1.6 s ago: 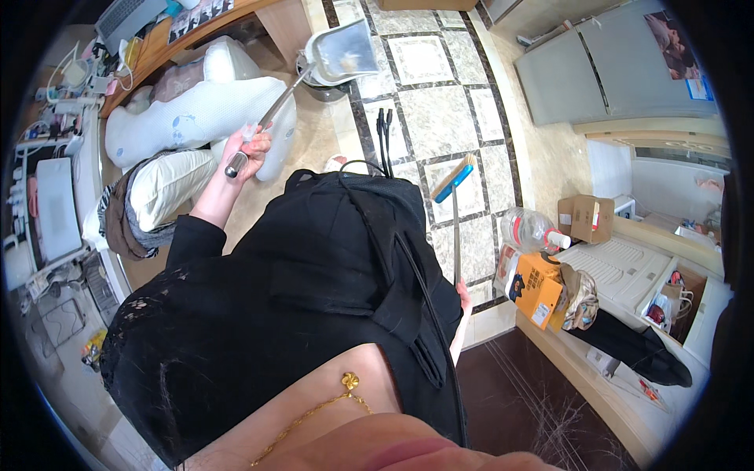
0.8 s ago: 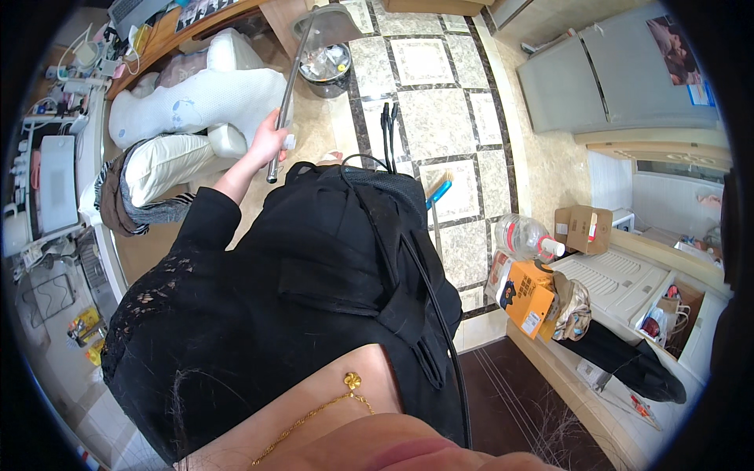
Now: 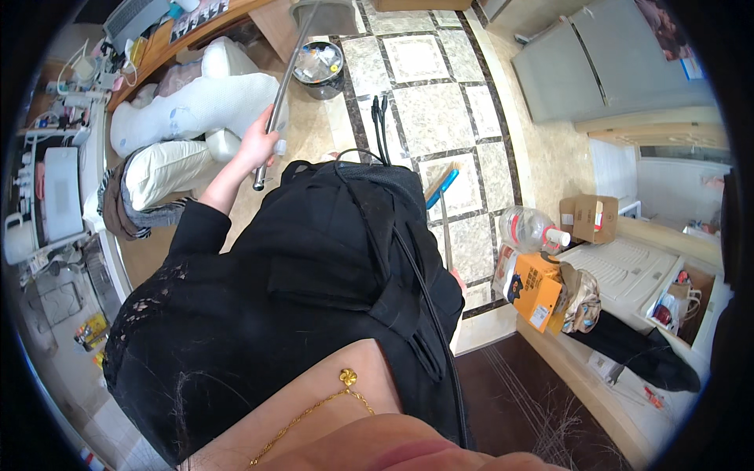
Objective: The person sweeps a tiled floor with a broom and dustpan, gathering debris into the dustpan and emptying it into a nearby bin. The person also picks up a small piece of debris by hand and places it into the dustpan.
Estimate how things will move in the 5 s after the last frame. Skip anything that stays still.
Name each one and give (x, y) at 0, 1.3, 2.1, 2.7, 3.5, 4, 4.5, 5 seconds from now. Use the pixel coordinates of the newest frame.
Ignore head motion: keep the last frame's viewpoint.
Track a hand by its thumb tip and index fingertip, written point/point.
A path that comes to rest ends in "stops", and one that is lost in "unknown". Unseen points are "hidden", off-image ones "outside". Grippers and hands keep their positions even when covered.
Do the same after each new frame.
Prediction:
long-handled grey dustpan: (325, 16) (505, 101) (554, 95) (579, 110) (580, 126) (569, 121) (540, 112) (545, 115)
blue broom with metal handle: (442, 190) (511, 190) (607, 158) (630, 170) (627, 151) (601, 139) (594, 145) (568, 135)
left hand: (274, 136)/(272, 107) (468, 47)/(467, 49) (528, 55)/(529, 55) (571, 74)/(564, 90) (574, 105)/(569, 118) (553, 104)/(552, 112) (508, 95)/(520, 99) (515, 98)/(518, 99)
right hand: (450, 271)/(451, 272) (480, 248)/(481, 249) (593, 192)/(590, 191) (617, 185)/(615, 183) (627, 190)/(624, 188) (595, 178)/(593, 173) (596, 195)/(594, 195) (565, 178)/(562, 176)

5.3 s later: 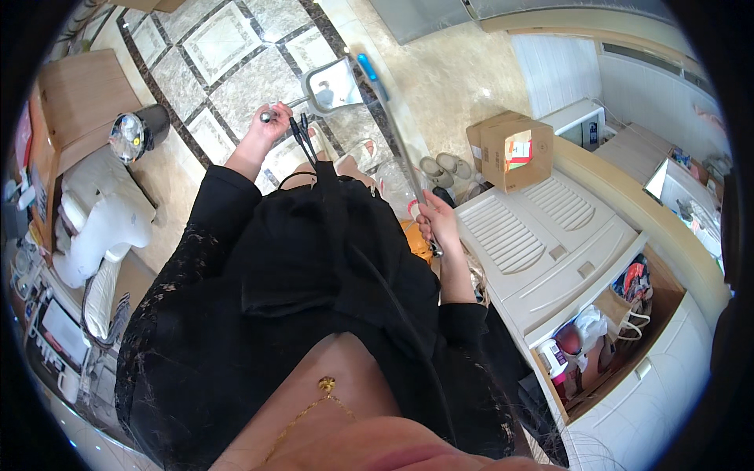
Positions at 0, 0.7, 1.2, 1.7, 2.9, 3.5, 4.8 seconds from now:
long-handled grey dustpan: (331, 87) (303, 97) (306, 95) (291, 106) (242, 118) (184, 140) (59, 177)
blue broom with metal handle: (372, 78) (320, 92) (419, 102) (362, 113) (244, 97) (192, 71) (201, 19)
left hand: (268, 102)/(278, 104) (246, 123)/(250, 121) (237, 123)/(239, 124) (224, 132)/(224, 134) (207, 172)/(211, 168) (178, 208)/(179, 210) (127, 220)/(121, 219)
right hand: (420, 203)/(423, 188) (391, 183)/(390, 167) (455, 194)/(455, 187) (391, 187)/(392, 185) (323, 141)/(323, 130) (358, 84)/(367, 99) outside

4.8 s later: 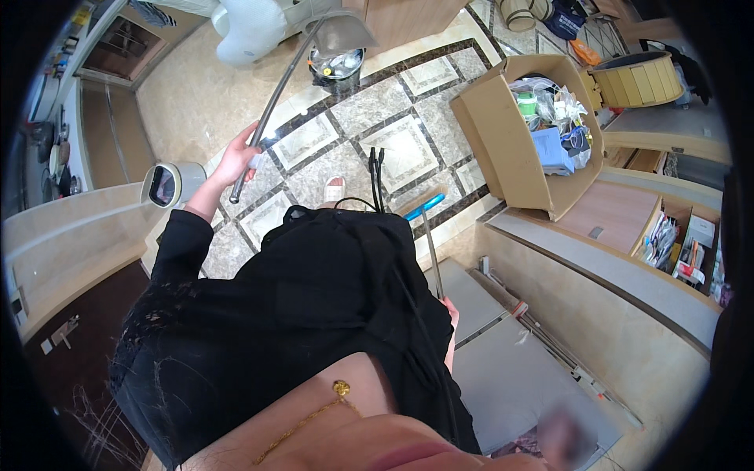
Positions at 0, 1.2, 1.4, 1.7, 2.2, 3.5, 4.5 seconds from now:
long-handled grey dustpan: (342, 32) (395, 26) (420, 31) (463, 42) (516, 6) outside (647, 16)
blue broom with metal handle: (424, 208) (424, 182) (433, 159) (454, 107) (493, 43) (599, 18) (640, 28)
left hand: (257, 151)/(258, 123) (278, 138)/(284, 109) (313, 73)/(322, 67) (399, 18)/(402, 20) outside outside (639, 2)/(640, 3)
right hand: (445, 295)/(443, 304) (448, 265)/(444, 263) (456, 248)/(455, 241) (484, 192)/(484, 190) (519, 95)/(522, 100) (615, 47)/(613, 46) (644, 43)/(645, 44)

